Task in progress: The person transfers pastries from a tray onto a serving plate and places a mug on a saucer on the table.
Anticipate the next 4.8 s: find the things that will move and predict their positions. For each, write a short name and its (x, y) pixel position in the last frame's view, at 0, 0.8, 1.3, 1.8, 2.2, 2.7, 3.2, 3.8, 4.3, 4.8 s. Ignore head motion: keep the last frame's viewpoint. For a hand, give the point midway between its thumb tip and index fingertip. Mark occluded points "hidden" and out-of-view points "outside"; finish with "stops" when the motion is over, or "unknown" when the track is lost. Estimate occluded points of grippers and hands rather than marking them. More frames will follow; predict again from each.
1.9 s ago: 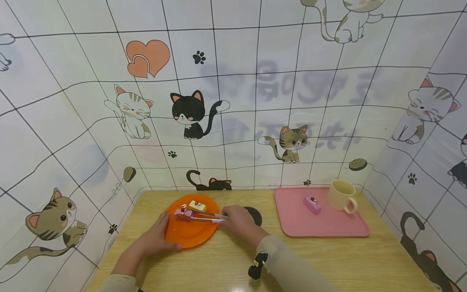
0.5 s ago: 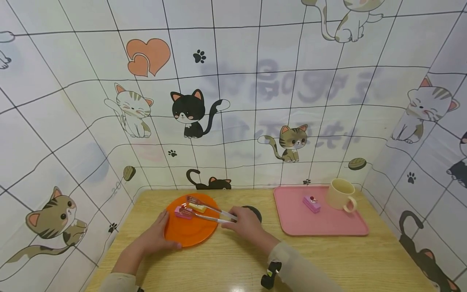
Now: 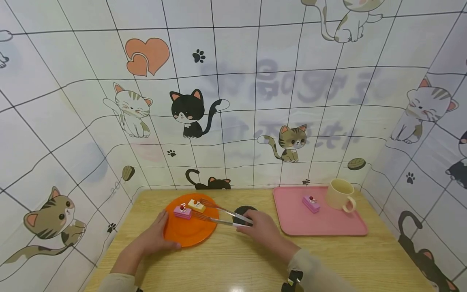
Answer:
metal tongs: (226, 216) (260, 213) (280, 212) (298, 210) (311, 210) (325, 210) (333, 213) (336, 218) stops
right hand: (243, 226) (277, 225) (295, 227) (312, 226) (325, 225) (339, 223) (348, 230) (352, 237) stops

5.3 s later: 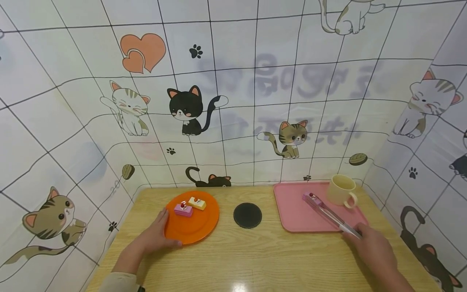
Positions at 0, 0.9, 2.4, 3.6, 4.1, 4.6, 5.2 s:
metal tongs: (334, 217) (325, 216) (287, 219) (245, 223) (235, 222) (228, 222) (220, 218)
pink pastry: (312, 200) (301, 199) (262, 204) (219, 215) (209, 217) (203, 219) (195, 219)
right hand: (351, 235) (342, 233) (305, 232) (263, 233) (255, 232) (249, 230) (240, 225)

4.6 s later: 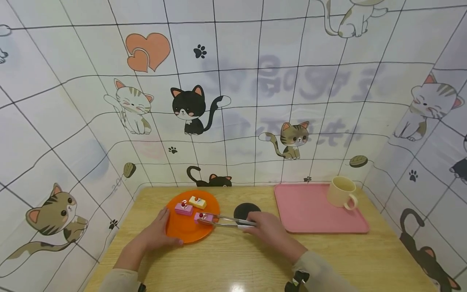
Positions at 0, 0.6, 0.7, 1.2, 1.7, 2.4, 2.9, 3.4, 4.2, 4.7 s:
metal tongs: (229, 221) (221, 218) (220, 218) (216, 218) (214, 218) (213, 219) (214, 218) (225, 217) (255, 220) (274, 226)
pink pastry: (204, 218) (196, 218) (195, 218) (191, 219) stops
right hand: (249, 230) (240, 225) (239, 224) (236, 223) (233, 222) (232, 223) (233, 223) (243, 224) (271, 227) (292, 234)

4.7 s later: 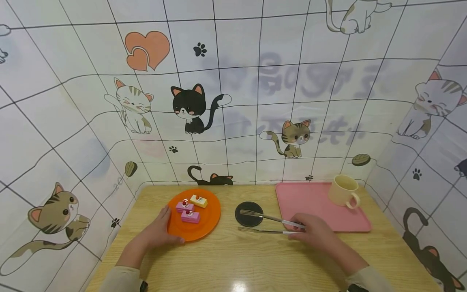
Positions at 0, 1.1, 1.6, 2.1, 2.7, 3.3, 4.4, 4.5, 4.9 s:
metal tongs: (275, 225) (306, 239) (320, 241) (326, 242) stops
right hand: (293, 233) (324, 241) (337, 245) (343, 246) (344, 246) (344, 246) (365, 206) (366, 204) (362, 199)

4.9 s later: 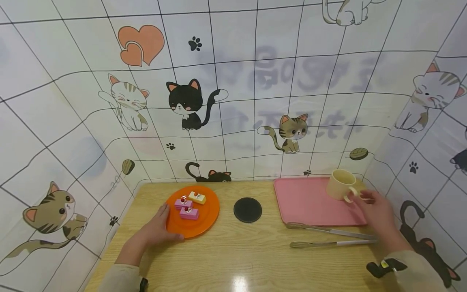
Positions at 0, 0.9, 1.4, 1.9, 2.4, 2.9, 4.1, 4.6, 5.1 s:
pale yellow mug: (341, 184) (341, 184) (341, 184) (337, 185) (333, 186) (326, 187) (310, 188) (305, 188) (299, 190)
right hand: (360, 194) (355, 193) (355, 194) (352, 195) (349, 195) (344, 195) (329, 195) (324, 196) (318, 196)

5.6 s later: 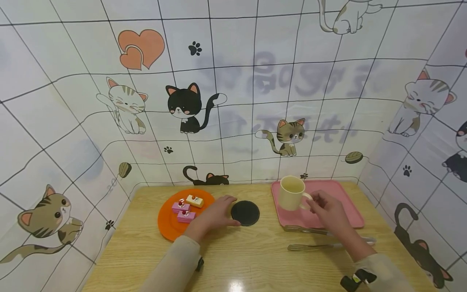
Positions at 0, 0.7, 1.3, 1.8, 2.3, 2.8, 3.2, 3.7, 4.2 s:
pale yellow mug: (291, 193) (287, 194) (277, 196) (271, 198) (265, 198) (257, 200) (251, 201) (248, 204) hidden
right hand: (310, 200) (306, 201) (295, 202) (290, 204) (283, 204) (274, 205) (269, 206) (266, 207) unknown

